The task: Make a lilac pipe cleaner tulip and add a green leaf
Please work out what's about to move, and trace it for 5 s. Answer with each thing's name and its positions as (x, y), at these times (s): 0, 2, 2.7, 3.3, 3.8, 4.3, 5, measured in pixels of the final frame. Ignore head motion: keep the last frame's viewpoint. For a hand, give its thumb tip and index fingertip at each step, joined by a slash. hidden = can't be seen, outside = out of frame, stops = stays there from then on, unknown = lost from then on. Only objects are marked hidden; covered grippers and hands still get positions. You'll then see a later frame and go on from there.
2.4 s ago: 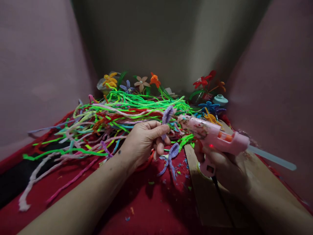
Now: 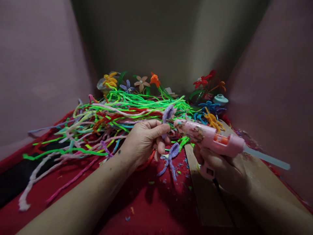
pink hot glue gun: (210, 137) hidden (244, 153) (258, 162) stops
lilac pipe cleaner tulip piece: (168, 116) (167, 113) (166, 115) (164, 114) (168, 118) (167, 118) (174, 119)
lilac pipe cleaner petal: (173, 151) (173, 151) (173, 151) (177, 146) (180, 126) (182, 122) (184, 121)
left hand: (172, 126)/(166, 137) (170, 125)/(168, 130) (172, 126)/(167, 129) (168, 125)/(165, 132) (175, 132)/(169, 133) (175, 131)/(171, 130) (179, 135)/(174, 136)

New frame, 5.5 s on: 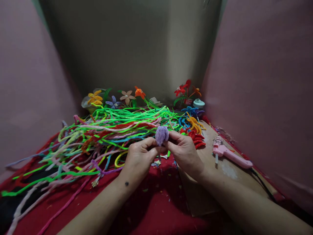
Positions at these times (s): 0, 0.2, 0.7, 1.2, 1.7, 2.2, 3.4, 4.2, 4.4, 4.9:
lilac pipe cleaner tulip piece: (161, 136) (159, 135) (157, 136) (158, 135) (159, 132) (160, 134) (159, 135) (156, 140) stops
left hand: (163, 149)/(165, 149) (162, 148)/(164, 146) (163, 148)/(166, 144) (161, 147)/(164, 146) (159, 144)/(162, 148) (155, 149)/(161, 149) (152, 132)/(151, 134) (148, 143)/(151, 139) (149, 142)/(152, 137) (151, 143)/(155, 138)
right hand: (163, 142)/(155, 137) (162, 142)/(153, 138) (161, 141)/(153, 138) (161, 146)/(153, 141) (163, 140)/(156, 137) (163, 142)/(157, 143) (164, 141)/(160, 138) (163, 143)/(158, 141) (163, 143)/(160, 141) (164, 141)/(165, 140)

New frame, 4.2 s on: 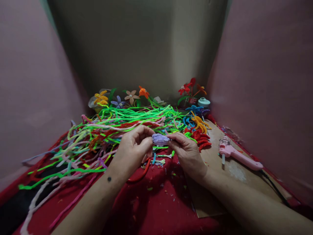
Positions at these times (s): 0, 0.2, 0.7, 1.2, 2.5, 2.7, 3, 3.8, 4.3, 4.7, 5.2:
left hand: (153, 142)/(155, 138) (153, 141)/(157, 135) (155, 141)/(160, 137) (162, 140)/(162, 140) (160, 137)/(159, 140) (160, 138)/(159, 140) (160, 137)/(158, 138) (163, 136)/(160, 132) (163, 141)/(162, 137) (162, 139)/(161, 136) (159, 136)/(157, 135)
right hand: (167, 142)/(163, 140) (167, 142)/(164, 140) (169, 140)/(169, 139) (167, 141)/(166, 141) (165, 145)/(161, 149) (165, 144)/(164, 149) (168, 143)/(166, 147) (164, 143)/(166, 152) (168, 143)/(165, 148) (169, 146)/(161, 144) (168, 144)/(164, 137)

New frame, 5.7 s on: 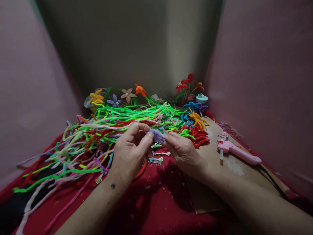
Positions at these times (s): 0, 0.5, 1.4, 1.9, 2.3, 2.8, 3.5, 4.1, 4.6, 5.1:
lilac pipe cleaner tulip piece: (157, 136) (156, 136) (161, 131) (160, 131) (159, 131) (162, 133) (165, 135) (172, 126) (168, 127) (165, 133)
left hand: (155, 133)/(151, 134) (154, 133)/(151, 135) (163, 139)/(160, 141) (163, 139)/(163, 139) (163, 140)/(162, 140) (163, 141)/(164, 142) (164, 144)/(165, 141) (162, 137)/(157, 135) (163, 138)/(163, 137) (165, 144)/(163, 144)
right hand: (164, 142)/(160, 146) (163, 142)/(164, 150) (165, 141)/(164, 144) (163, 139)/(162, 148) (163, 141)/(165, 153) (163, 142)/(162, 154) (163, 145)/(158, 153) (173, 137)/(171, 146) (170, 138)/(166, 145) (164, 146)/(166, 152)

